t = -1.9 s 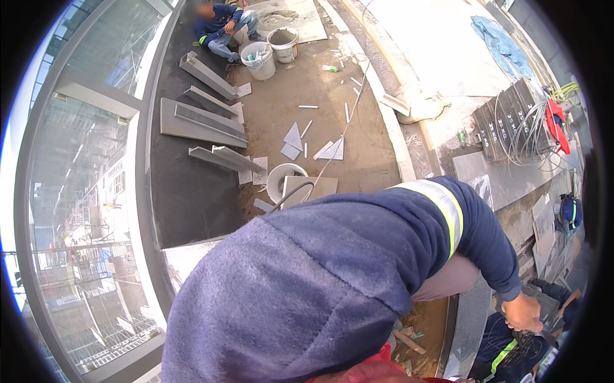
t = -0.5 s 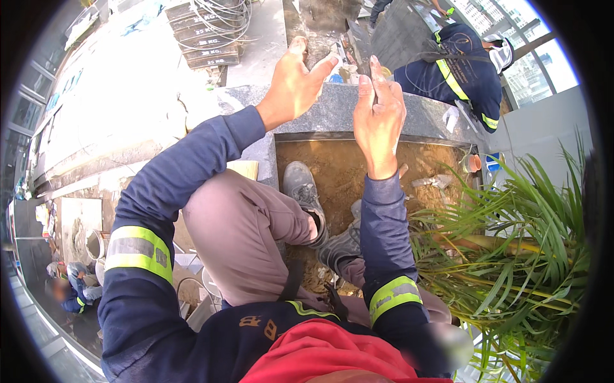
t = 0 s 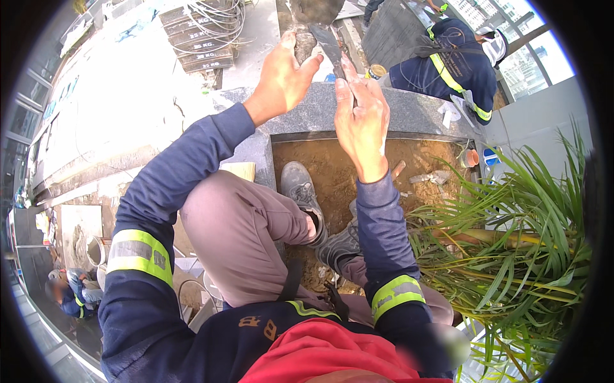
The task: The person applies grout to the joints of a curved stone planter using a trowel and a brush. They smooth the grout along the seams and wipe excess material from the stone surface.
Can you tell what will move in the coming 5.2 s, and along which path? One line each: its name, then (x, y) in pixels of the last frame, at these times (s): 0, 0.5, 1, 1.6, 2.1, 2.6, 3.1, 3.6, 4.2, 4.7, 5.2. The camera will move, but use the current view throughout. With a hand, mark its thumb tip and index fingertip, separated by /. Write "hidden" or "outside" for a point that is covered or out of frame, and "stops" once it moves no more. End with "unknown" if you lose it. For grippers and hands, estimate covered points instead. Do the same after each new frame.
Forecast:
wide mortar-stained trowel: (311, 15) (307, 15) (304, 13) (316, 23) (334, 36) (213, 100) (205, 124) stops
narrow metal putty knife: (335, 56) (324, 42) (327, 45) (371, 48) (381, 19) (345, 151) (342, 154) (298, 152) (290, 147) (296, 146) (306, 155)
left hand: (320, 56)/(298, 45) (315, 68)/(295, 50) (306, 66)/(299, 50) (317, 69)/(298, 40) (317, 78)/(298, 45) (227, 115)/(215, 117) (220, 140)/(213, 142) (219, 141)/(214, 143) (220, 141)/(219, 151) (221, 140)/(219, 146) (221, 139)/(223, 152)
right hand: (339, 84)/(344, 63) (323, 71)/(330, 49) (326, 72)/(331, 54) (375, 68)/(374, 48) (394, 48)/(396, 26) (350, 161)/(354, 147) (346, 165)/(348, 153) (306, 156)/(303, 148) (297, 149)/(294, 143) (302, 150)/(300, 143) (308, 162)/(312, 152)

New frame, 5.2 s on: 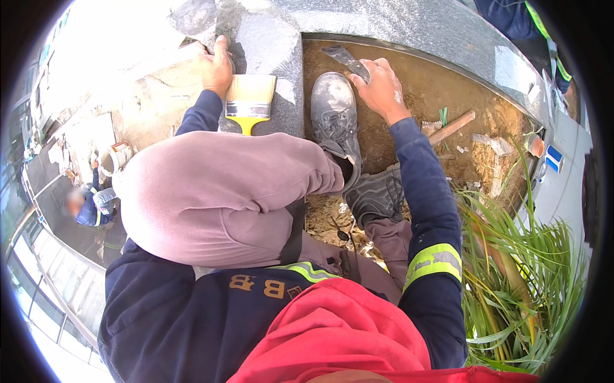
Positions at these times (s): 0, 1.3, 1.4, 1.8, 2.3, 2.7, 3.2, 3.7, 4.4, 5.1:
narrow metal putty knife: (352, 64) (327, 56) (338, 64) (324, 54) (318, 43) (330, 58) (315, 44) (329, 57) (326, 52) (332, 53)
left hand: (222, 37)/(227, 52) (224, 37)/(203, 39) (226, 36)/(206, 38) (223, 36)/(225, 47) (225, 37)/(229, 53) (222, 36)/(229, 54) (223, 37)/(228, 54) (222, 36)/(228, 52) (223, 36)/(211, 37) (225, 36)/(212, 39)
right hand: (354, 75)/(362, 61) (329, 71)/(340, 62) (336, 77)/(345, 67) (325, 62)/(334, 60) (315, 44)/(318, 54) (328, 60)/(331, 69) (313, 47)/(317, 56) (326, 65)/(328, 68) (323, 63)/(328, 61) (334, 68)/(332, 63)

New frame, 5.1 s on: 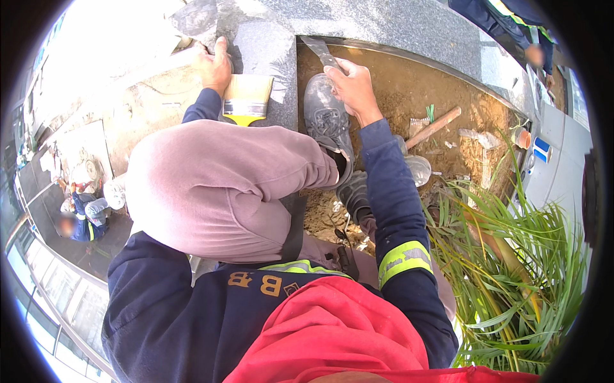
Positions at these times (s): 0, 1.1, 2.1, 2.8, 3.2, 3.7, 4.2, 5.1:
narrow metal putty knife: (324, 56) (326, 58) (337, 39) (306, 48) (290, 55) (281, 73) (310, 63) (302, 59)
left hand: (223, 39)/(210, 43) (226, 39)/(221, 51) (226, 39)/(224, 54) (224, 42)/(210, 45) (221, 39)/(206, 42) (220, 40)/(210, 43) (225, 38)/(207, 40) (219, 41)/(210, 47)
right hand: (327, 69)/(324, 65) (338, 63)/(336, 62) (344, 50)/(346, 39) (296, 79)/(310, 56) (288, 86)/(295, 61) (289, 94)/(289, 73) (314, 81)/(319, 69) (307, 74)/(313, 64)

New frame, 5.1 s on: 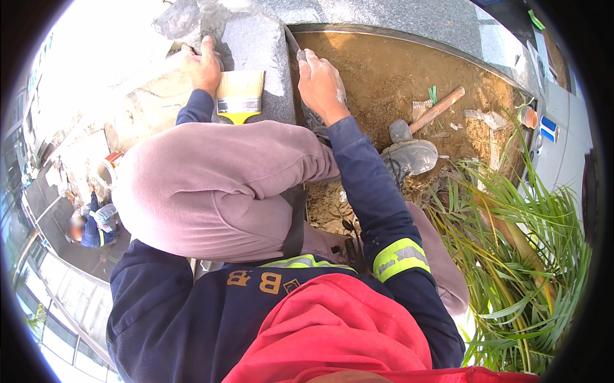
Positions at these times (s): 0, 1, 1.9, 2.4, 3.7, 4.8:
narrow metal putty knife: (296, 49) (317, 50) (321, 46) (317, 42) (384, 48) (428, 47)
right hand: (302, 63)/(308, 53) (323, 64)/(323, 50) (324, 55)/(326, 47) (323, 52)/(323, 42) (392, 60)/(389, 46) (443, 62)/(439, 44)

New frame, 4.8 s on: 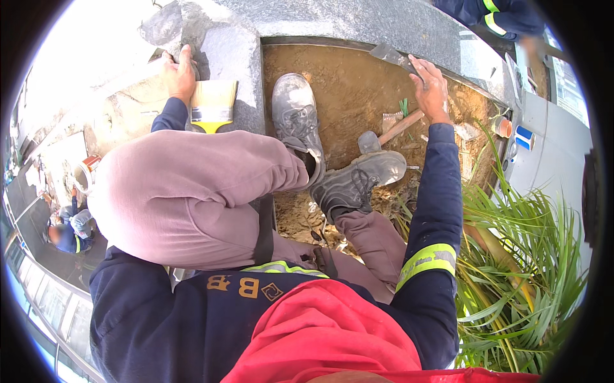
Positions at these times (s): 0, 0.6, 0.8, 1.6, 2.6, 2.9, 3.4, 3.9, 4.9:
wide mortar-stained trowel: (165, 33) (165, 37) (167, 34) (167, 35) (166, 33) (160, 34) (164, 31) (182, 7) (319, 34)
narrow metal putty knife: (398, 59) (301, 25) (291, 3) (314, 8) (302, 61) (286, 55) (336, 62) (386, 67) (356, 46)
left hand: (188, 47)/(176, 51) (187, 46)/(190, 57) (191, 45)/(182, 47) (192, 48)/(178, 51) (191, 45)/(171, 52) (184, 48)/(167, 52) (187, 45)/(170, 48) (194, 33)/(193, 29) (291, 53)/(297, 77)
right hand: (413, 73)/(410, 56) (324, 23)/(304, 14) (315, 10)/outside (338, 20)/(326, 5) (309, 77)/(309, 60) (296, 70)/(296, 54) (340, 75)/(342, 61) (390, 87)/(373, 74) (374, 60)/(330, 75)

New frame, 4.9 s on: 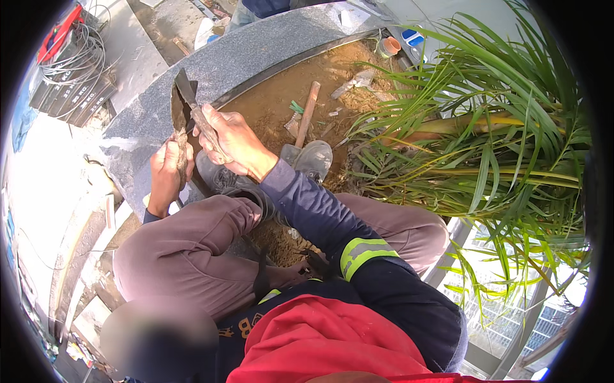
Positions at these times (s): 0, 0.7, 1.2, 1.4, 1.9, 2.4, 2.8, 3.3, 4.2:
wide mortar-stained trowel: (179, 117) (193, 92) (205, 92) (184, 80) (204, 76) (223, 62) (222, 69) (214, 70) (232, 70)
narrow metal putty knife: (195, 107) (207, 67) (222, 79) (195, 102) (222, 73) (247, 52) (247, 60) (236, 68) (245, 32)
left hand: (172, 140)/(190, 150) (175, 122)/(195, 130) (189, 122)/(206, 130) (174, 112)/(193, 111) (188, 104)/(203, 92) (199, 90)/(211, 81) (199, 96)/(216, 103) (197, 98)/(212, 95) (214, 103)/(211, 77)
right hand: (209, 105)/(198, 134) (219, 67)/(201, 96) (237, 73)/(217, 99) (216, 99)/(203, 129) (238, 73)/(215, 100) (260, 54)/(229, 79) (265, 58)/(237, 82) (252, 70)/(227, 96) (234, 74)/(238, 58)

